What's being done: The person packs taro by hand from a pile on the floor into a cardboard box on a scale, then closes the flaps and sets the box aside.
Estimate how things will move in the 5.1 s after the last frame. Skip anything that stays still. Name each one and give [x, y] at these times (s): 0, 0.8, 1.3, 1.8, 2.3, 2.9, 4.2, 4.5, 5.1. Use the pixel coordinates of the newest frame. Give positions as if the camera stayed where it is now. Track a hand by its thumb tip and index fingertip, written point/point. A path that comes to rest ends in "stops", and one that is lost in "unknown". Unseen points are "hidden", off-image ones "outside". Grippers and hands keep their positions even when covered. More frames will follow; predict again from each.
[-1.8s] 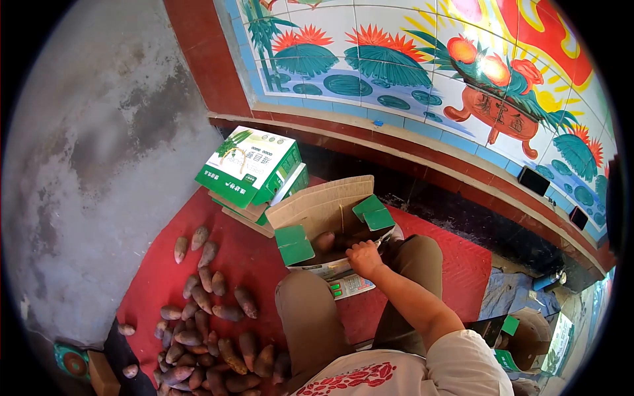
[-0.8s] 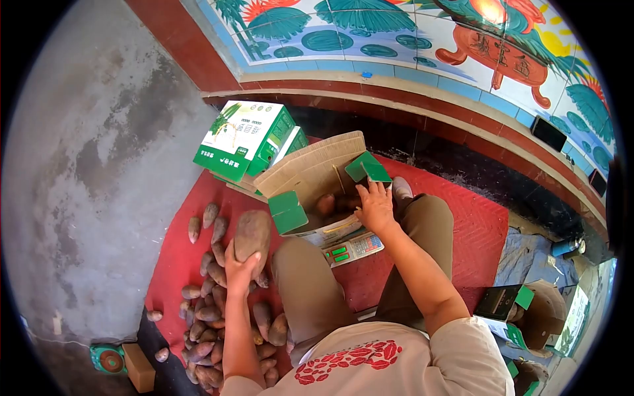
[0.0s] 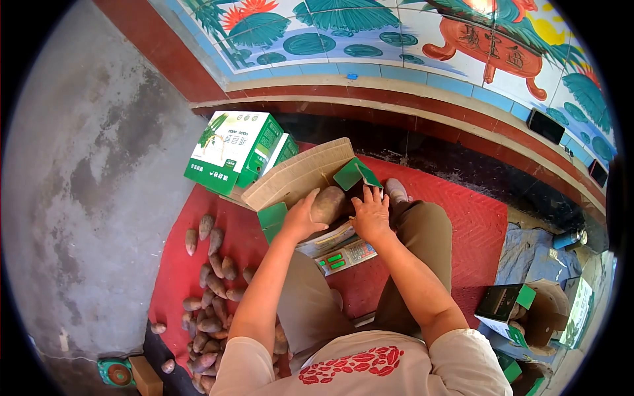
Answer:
left hand: [323, 226]/[317, 189] [261, 327]/[259, 326] [284, 359]/[282, 361] [286, 357]/[284, 360] [283, 355]/[282, 358] [279, 352]/[277, 353] [227, 308]/[239, 296] [254, 326]/[258, 320] [288, 369]/[287, 368]
right hand: [353, 220]/[356, 199] [349, 226]/[354, 214] [350, 225]/[353, 214] [350, 225]/[352, 215] [350, 225]/[350, 214] [351, 225]/[350, 213] [350, 225]/[348, 213] [353, 223]/[350, 213] [351, 212]/[348, 200]

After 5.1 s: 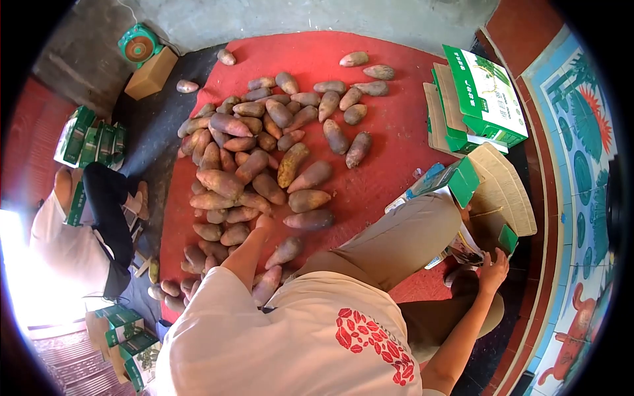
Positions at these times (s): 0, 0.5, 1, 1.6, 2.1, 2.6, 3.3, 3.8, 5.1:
left hand: [275, 223]/[275, 221] [280, 228]/[280, 227] [285, 241]/[285, 242] [289, 240]/[289, 242] [297, 240]/[297, 239] [308, 217]/[307, 217] [248, 161]/[246, 157] [381, 175]/[384, 159] [290, 261]/[297, 246]
right hand: [489, 255]/[497, 249] [510, 261]/[512, 259] [510, 257]/[510, 254] [509, 265]/[509, 262] [510, 277]/[509, 274] [513, 287]/[511, 280] [484, 232]/[482, 226] [515, 289]/[511, 284] [475, 259]/[480, 247]

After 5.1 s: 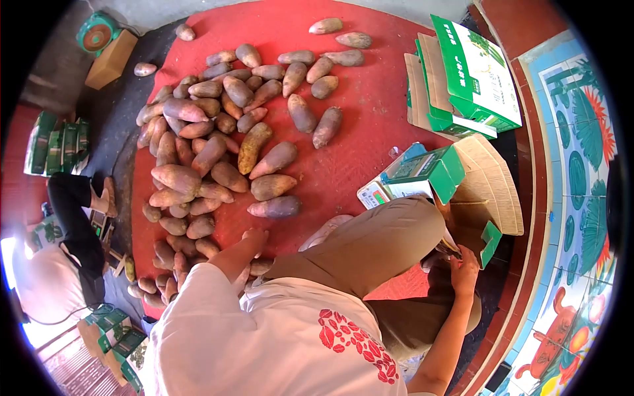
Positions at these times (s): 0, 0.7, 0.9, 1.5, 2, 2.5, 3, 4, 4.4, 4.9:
gray-brown taro: hidden [276, 229] [277, 230] [313, 168] [309, 177] [277, 209] [266, 229] [272, 227] stops
left hand: [257, 254]/[264, 236] [277, 243]/[274, 216] [278, 244]/[276, 217] [310, 184]/[297, 145] [310, 192]/[296, 152] [280, 222]/[265, 191] [260, 245]/[260, 221] [277, 241]/[264, 211] [274, 243]/[261, 216] [275, 242]/[262, 217]
right hand: [454, 259]/[460, 247] [451, 257]/[459, 245] [454, 260]/[463, 249] [463, 264]/[473, 257] [466, 270]/[474, 265] [463, 272]/[470, 263] [459, 270]/[466, 262] stops

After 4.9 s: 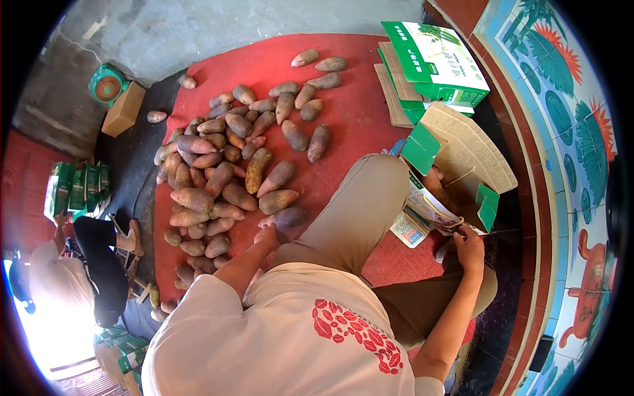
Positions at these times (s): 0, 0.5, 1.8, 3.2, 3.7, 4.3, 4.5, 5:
gray-brown taro: [279, 237] [281, 235] [458, 181] [444, 204] stops
left hand: [283, 248]/[270, 227] [281, 247]/[270, 227] [456, 188]/[458, 154] [403, 127]/[404, 100] [401, 159]/[408, 135] [412, 167]/[419, 142] [411, 169]/[420, 144] [413, 178]/[424, 153]
right hand: [456, 235]/[462, 228] [456, 235]/[461, 228] [477, 236]/[481, 232] [467, 213]/[469, 212] [464, 225]/[466, 221] [428, 278]/[438, 263] [448, 369]/outside unknown

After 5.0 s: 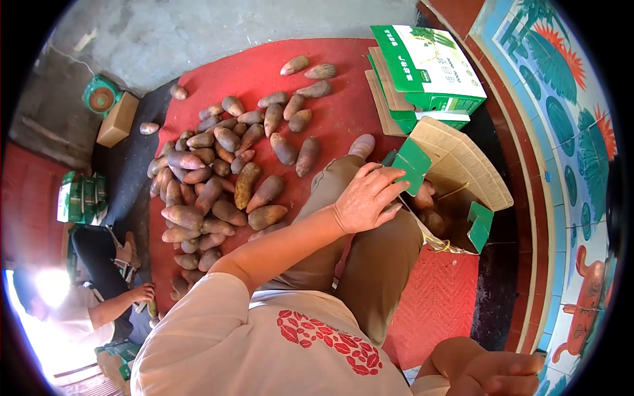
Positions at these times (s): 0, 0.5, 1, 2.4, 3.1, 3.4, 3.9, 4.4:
open green and white cardboard box: [446, 193] [446, 193] [446, 193] [445, 197] [454, 197] [445, 194] [440, 207] [463, 248]
left hand: [394, 207]/[406, 183] [394, 205]/[405, 182] [389, 194]/[398, 169] [413, 192]/[420, 182] [427, 209]/[434, 197] [414, 230]/[424, 220] [413, 231]/[409, 232] [436, 269]/[435, 269]

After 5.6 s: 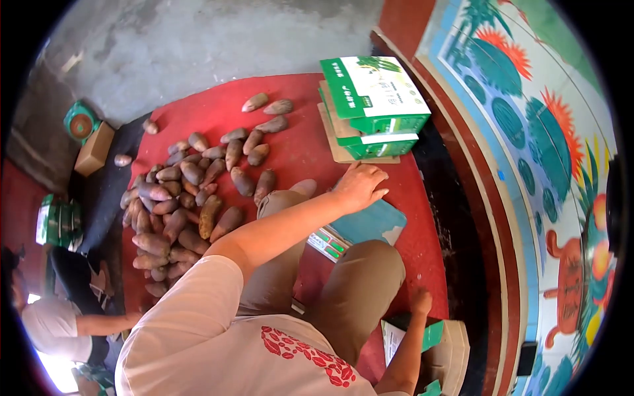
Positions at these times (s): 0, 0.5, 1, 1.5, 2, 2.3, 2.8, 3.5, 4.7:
open green and white cardboard box: [428, 354] [430, 341] [429, 340] hidden hidden hidden hidden hidden hidden
left hand: [383, 191]/[385, 178] [372, 188]/[368, 179] [371, 189]/[365, 182] [367, 191]/[362, 183] [349, 172]/[344, 167] [349, 159]/[345, 157] [289, 111]/[319, 118] [272, 109]/[308, 109] [287, 111]/[325, 118]
right hand: [415, 289]/[417, 291] [395, 309]/[403, 312] [395, 318]/[403, 318] [393, 358]/[398, 356] [411, 339]/[414, 342] [437, 263]/[438, 262] [300, 175]/[297, 165] [270, 196]/[257, 175] [256, 215]/[247, 195]

